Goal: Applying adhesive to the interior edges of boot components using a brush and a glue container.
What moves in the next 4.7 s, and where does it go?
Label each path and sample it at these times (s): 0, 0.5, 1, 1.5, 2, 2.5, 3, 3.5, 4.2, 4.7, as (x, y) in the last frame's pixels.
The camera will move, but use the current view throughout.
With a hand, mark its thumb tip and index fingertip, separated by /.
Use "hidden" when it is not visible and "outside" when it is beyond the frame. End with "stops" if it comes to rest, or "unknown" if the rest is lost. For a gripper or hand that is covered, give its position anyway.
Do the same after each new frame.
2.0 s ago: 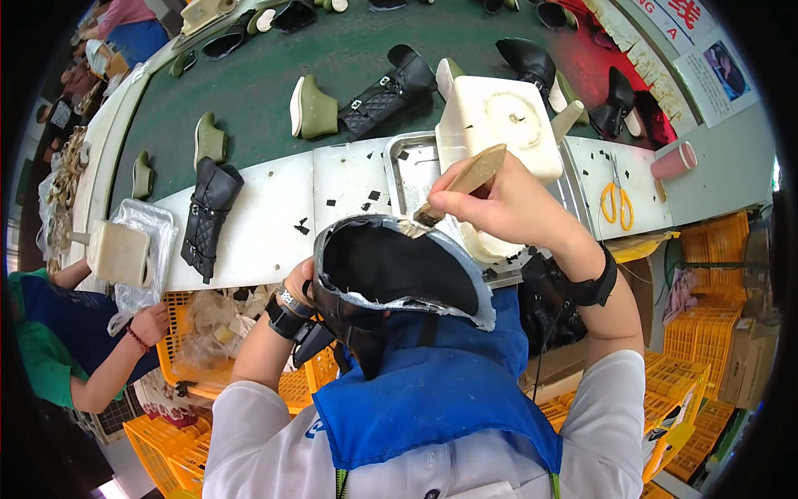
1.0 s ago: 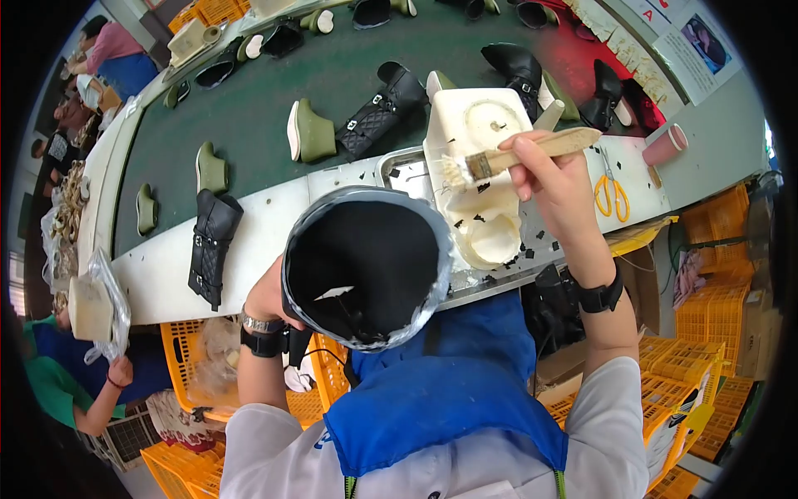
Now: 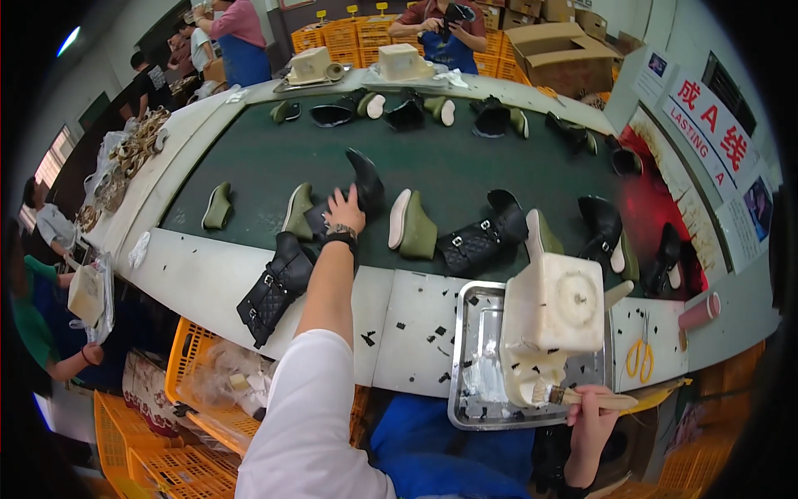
wooden glue brush: (586, 398) (605, 388) (638, 388) (604, 394) (576, 382) (578, 388) (570, 402) (567, 404) (552, 360) (562, 373)
black buckled boot upper: (349, 200) (378, 214) stops
black buckled boot upper: (276, 287) (282, 287) (295, 293) (456, 394) (433, 383) (445, 413) (457, 428) (449, 421) (470, 425) (469, 415)
left hand: (361, 217)/(352, 184) (306, 281)/(276, 228) (315, 288)/(287, 243) (403, 423)/(422, 366) (379, 411)/(391, 372) (395, 433)/(427, 387) (417, 452)/(455, 411) (421, 458)/(443, 410) (424, 426)/(446, 399) (417, 415)/(442, 389)
right hand: (587, 392)/(581, 391) (610, 382)/(603, 380) (649, 385)/(643, 378) (602, 386)/(595, 385) (565, 382)/(565, 380) (568, 386)/(567, 386) (559, 399)/(558, 392) (551, 400)/(552, 397) (539, 361)/(542, 367) (551, 371)/(546, 370)

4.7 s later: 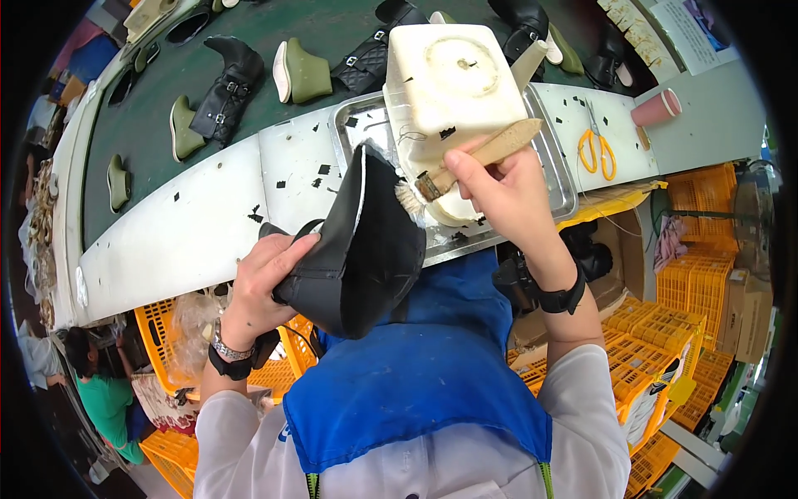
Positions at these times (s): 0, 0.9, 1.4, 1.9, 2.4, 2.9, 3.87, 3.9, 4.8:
wooden glue brush: (471, 162) (456, 192) (453, 183) (422, 225) (437, 204) (417, 123) (385, 199) (390, 200) (477, 157)
black buckled boot upper: (349, 256) (317, 201) (316, 204) (295, 178) (294, 183) hidden hidden hidden (237, 166)
left hand: (314, 279)/(316, 234) (304, 252)/(285, 196) (305, 260)/(286, 200) (278, 229)/(258, 185) (278, 234)/(246, 175) unknown
right hand: (449, 161)/(446, 165) (435, 192)/(430, 192) (426, 178)/(427, 177) (392, 234)/(389, 233) (425, 199)/(415, 199) (404, 107)/(383, 115) (365, 222)/(368, 214) (370, 221)/(373, 212) (465, 141)/(444, 145)

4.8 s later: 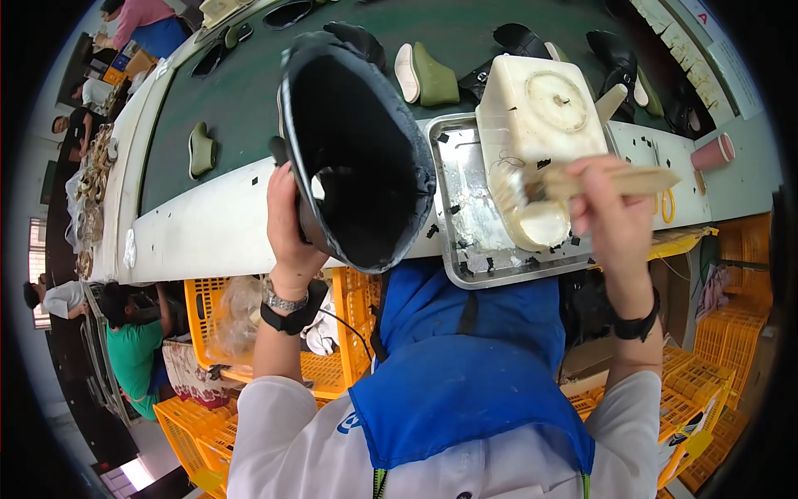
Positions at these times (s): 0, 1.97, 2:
wooden glue brush: (592, 183) (627, 232) (622, 231)
black buckled boot upper: (349, 156) (261, 107) (262, 107)
left hand: (333, 212)/(295, 174) (273, 130)/(258, 106) (273, 129)/(259, 107)
right hand: (585, 170)/(567, 170) (630, 223)/(620, 233) (623, 223)/(614, 235)

